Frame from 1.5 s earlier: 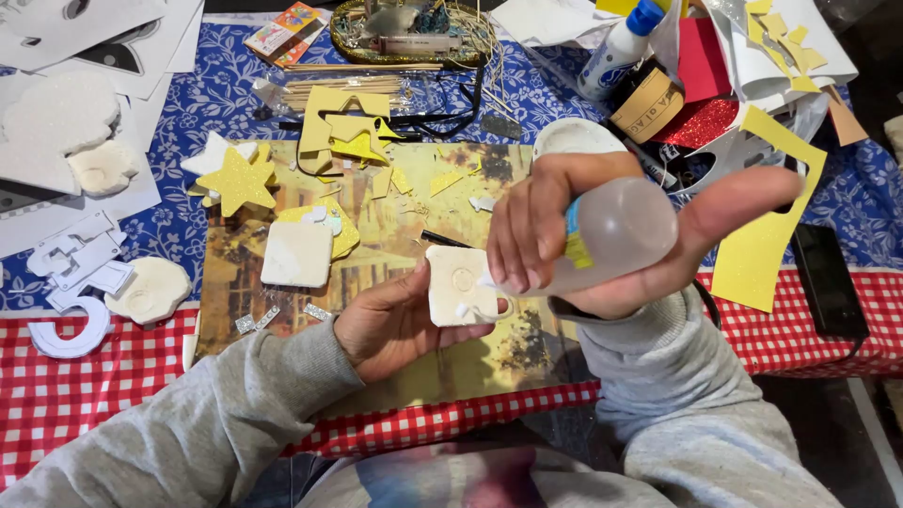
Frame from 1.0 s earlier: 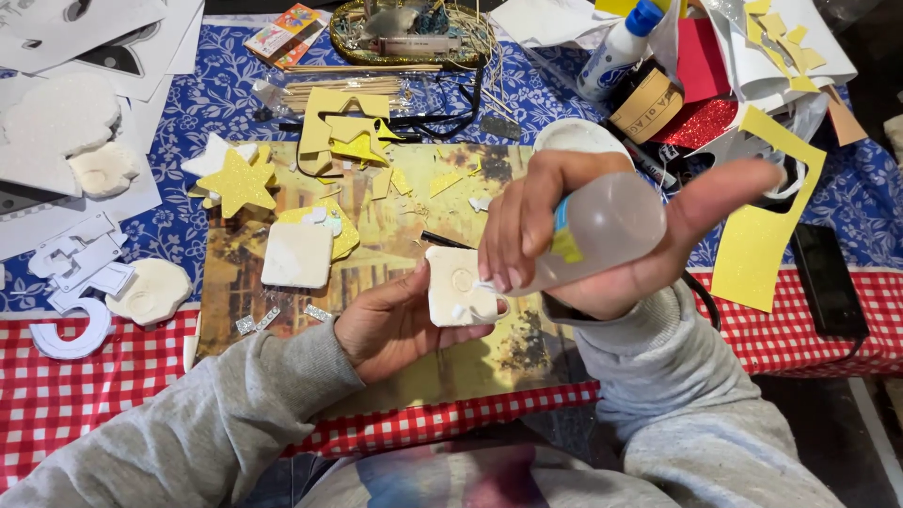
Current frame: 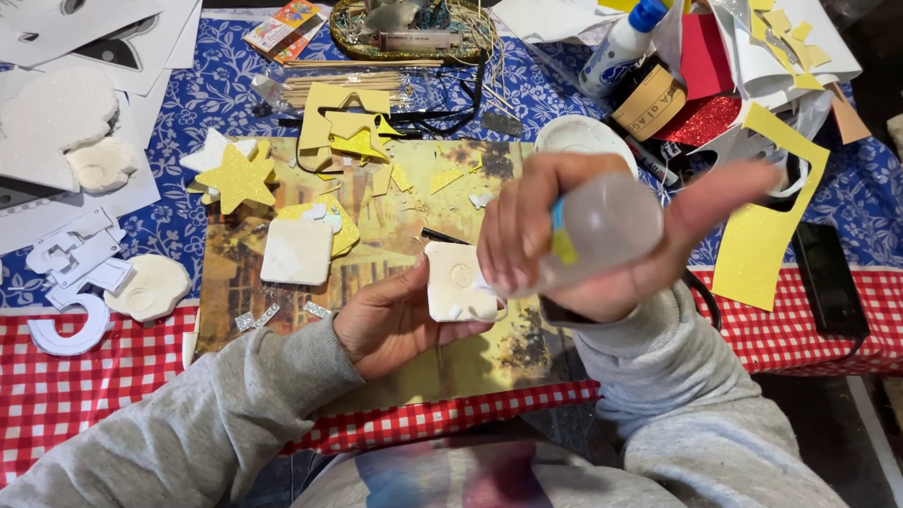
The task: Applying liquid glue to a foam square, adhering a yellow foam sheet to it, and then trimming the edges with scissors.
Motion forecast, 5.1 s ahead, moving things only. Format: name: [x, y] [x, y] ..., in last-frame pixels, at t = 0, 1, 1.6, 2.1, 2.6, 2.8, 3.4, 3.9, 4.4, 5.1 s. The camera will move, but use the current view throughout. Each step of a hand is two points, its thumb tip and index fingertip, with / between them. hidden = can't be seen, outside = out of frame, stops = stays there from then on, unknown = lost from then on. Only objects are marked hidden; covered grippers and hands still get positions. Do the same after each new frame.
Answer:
clear glue bottle: [578, 237] [572, 181] [547, 201] [540, 201] [541, 202] [538, 219] [536, 221] [525, 230] [534, 227] [531, 238]
white foam square with circular imprint: [460, 282] [447, 271] stops
left hand: [419, 255]/[475, 263] [401, 242]/[468, 241] [400, 241]/[461, 238] [397, 240]/[461, 232] [399, 243]/[459, 241] [399, 243]/[457, 237] [400, 240]/[459, 240] [399, 241]/[452, 233] [402, 240]/[457, 236] [401, 243]/[454, 240]
right hand: [779, 175]/[544, 260] [550, 262]/[520, 151] [509, 266]/[502, 203] [505, 281]/[493, 191] [505, 275]/[499, 195] [508, 305]/[487, 207] [500, 294]/[489, 221] [484, 303]/[478, 224] [501, 320]/[482, 221] [487, 307]/[488, 245]

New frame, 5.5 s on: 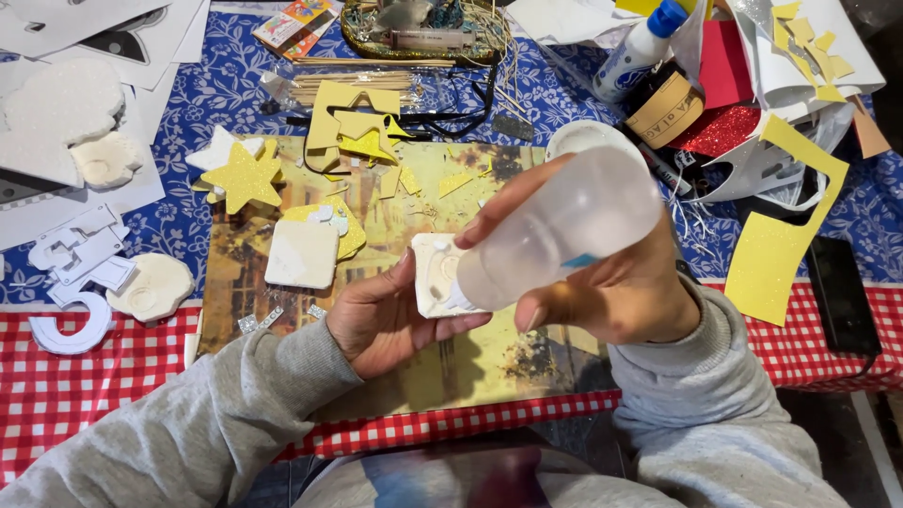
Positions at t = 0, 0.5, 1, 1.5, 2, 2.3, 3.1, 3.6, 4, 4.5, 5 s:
clear glue bottle: [556, 231] [538, 247] [536, 242] [535, 241] [534, 250] [538, 250] [542, 192] [563, 170] [574, 180] [562, 168] [563, 178]
white foam square with circular imprint: [451, 274] [450, 274] [453, 273] [450, 274] [450, 276] [452, 277] [467, 299] [451, 281] [435, 263] [449, 279] [443, 269]
left hand: [408, 248]/[464, 245] [409, 251]/[462, 245] [407, 248]/[461, 243] [408, 248]/[463, 245] [410, 251]/[462, 245] [411, 253]/[462, 249] [426, 268]/[484, 260] [402, 255]/[470, 249] [384, 241]/[458, 231] [403, 257]/[465, 248] [395, 250]/[459, 235]
right hand: [522, 324]/[502, 207] [490, 316]/[489, 238] [497, 325]/[489, 227] [490, 315]/[487, 243] [492, 311]/[495, 237] [495, 320]/[494, 248] [494, 245]/[510, 194] [518, 213]/[542, 167] [529, 235]/[548, 182] [515, 213]/[535, 161] [513, 227]/[533, 173]

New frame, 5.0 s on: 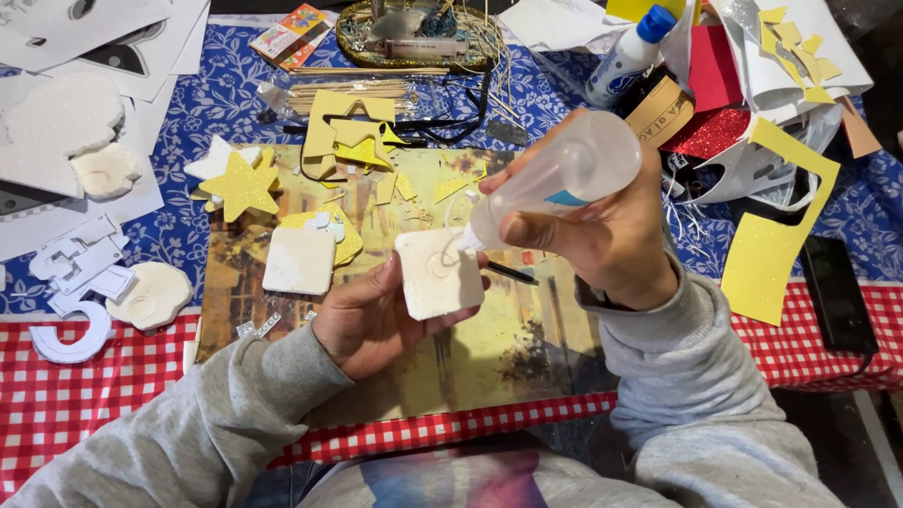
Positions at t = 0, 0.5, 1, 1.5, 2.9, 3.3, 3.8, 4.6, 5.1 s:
clear glue bottle: [552, 181] [538, 189] [541, 197] [533, 186] [528, 223] [555, 209] [555, 201] [551, 170] [543, 170]
white foam square with circular imprint: [439, 272] [442, 272] [440, 268] [454, 285] [429, 263] [426, 258] [425, 259] [434, 272] [445, 282]
left hand: [390, 254]/[454, 238] [394, 250]/[454, 240] [393, 246]/[454, 239] [409, 261]/[466, 254] [388, 244]/[439, 235] [375, 236]/[438, 226] [371, 234]/[436, 228] [384, 249]/[450, 240] [396, 259]/[456, 250]
right hand: [503, 229]/[523, 176] [491, 237]/[508, 185] [498, 256]/[511, 201] [491, 228]/[507, 179] [483, 291]/[494, 230] [510, 280]/[514, 208] [509, 271]/[522, 213] [511, 222]/[527, 154] [503, 216]/[518, 155]

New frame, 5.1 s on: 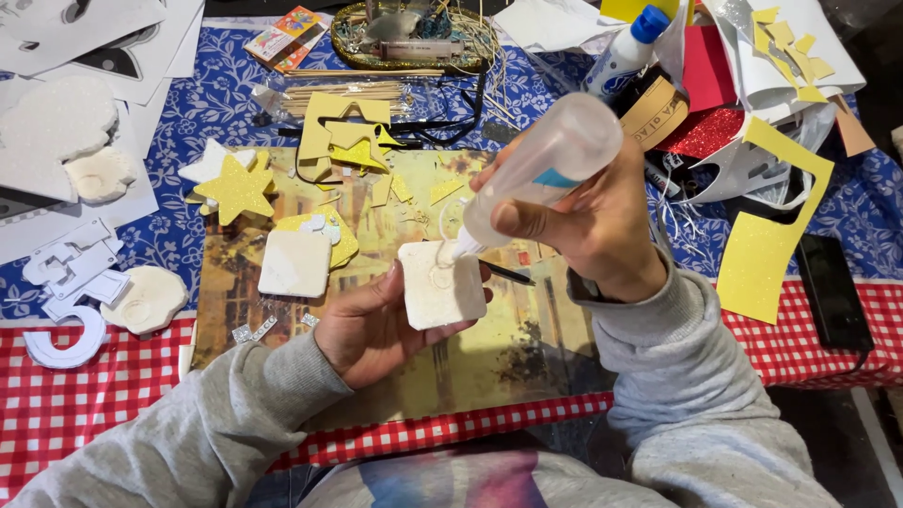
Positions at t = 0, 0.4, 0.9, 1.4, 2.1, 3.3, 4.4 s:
clear glue bottle: [538, 172] [536, 194] [521, 188] [514, 217] [566, 153] [605, 123] [546, 128]
white foam square with circular imprint: [442, 284] [443, 284] [456, 299] [450, 288] [441, 285] [429, 277] [298, 202]
left hand: [393, 261]/[453, 252] [393, 262]/[455, 253] [415, 280]/[468, 270] [404, 272]/[458, 259] [391, 268]/[457, 252] [373, 268]/[449, 241] [208, 211]/[314, 142]
right hand: [498, 218]/[513, 158] [495, 253]/[504, 194] [483, 227]/[495, 173] [481, 272]/[480, 208] [520, 192]/[527, 141] [522, 119]/[580, 65] [519, 157]/[520, 149]

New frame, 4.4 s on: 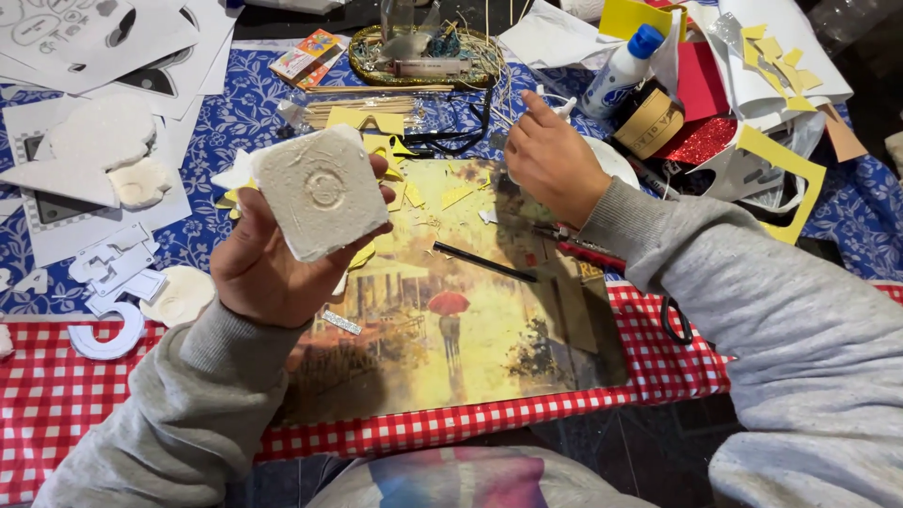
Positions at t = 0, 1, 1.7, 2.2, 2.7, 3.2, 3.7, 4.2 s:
clear glue bottle: [550, 124] [543, 143] stops
white foam square with circular imprint: [320, 192] [289, 173] [286, 171] [289, 173] [291, 169] [291, 168] [281, 165] [274, 164]
plain white foam square: [339, 282] [339, 282] [386, 315] [401, 318] stops
yellow foam square topped with small cutouts: [360, 254] [360, 254] [360, 254] [360, 254] [341, 248] [344, 247] [320, 300] [311, 309]
left hand: [241, 197]/[335, 139] [199, 179]/[304, 119] [196, 175]/[304, 115] [196, 180]/[306, 117] [197, 175]/[310, 121] [197, 174]/[310, 113] [183, 172]/[297, 107] [172, 170]/[290, 102]
right hand: [527, 158]/[527, 150] [348, 250]/[377, 241] [410, 346]/[363, 292] [359, 275]/[332, 226] [365, 269]/[336, 218] [365, 274]/[335, 213] [352, 324]/[333, 280] [347, 256]/[349, 209]

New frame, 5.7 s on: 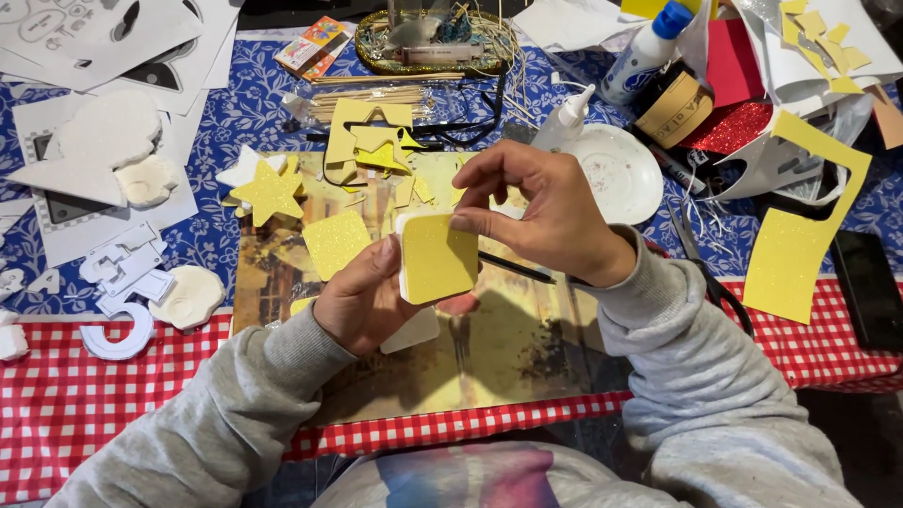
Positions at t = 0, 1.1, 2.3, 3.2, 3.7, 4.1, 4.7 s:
white foam square with circular imprint: [433, 255] [416, 251] [409, 255] [407, 221] [404, 221] [410, 216] [416, 212]
yellow glitter foam square: [439, 257] [418, 255] [415, 261] [410, 225] [407, 225] [411, 219] [418, 215]
left hand: [389, 237]/[450, 227] [367, 245]/[418, 231] [356, 286]/[429, 189] [397, 232]/[390, 219] [397, 232]/[389, 218] [358, 212]/[345, 199] [406, 255]/[406, 226]
right hand: [459, 221]/[461, 186] [407, 367]/[419, 228] [448, 264]/[456, 213] [437, 229]/[459, 190] [445, 228]/[461, 185] [448, 217]/[466, 180] [455, 214]/[473, 178]

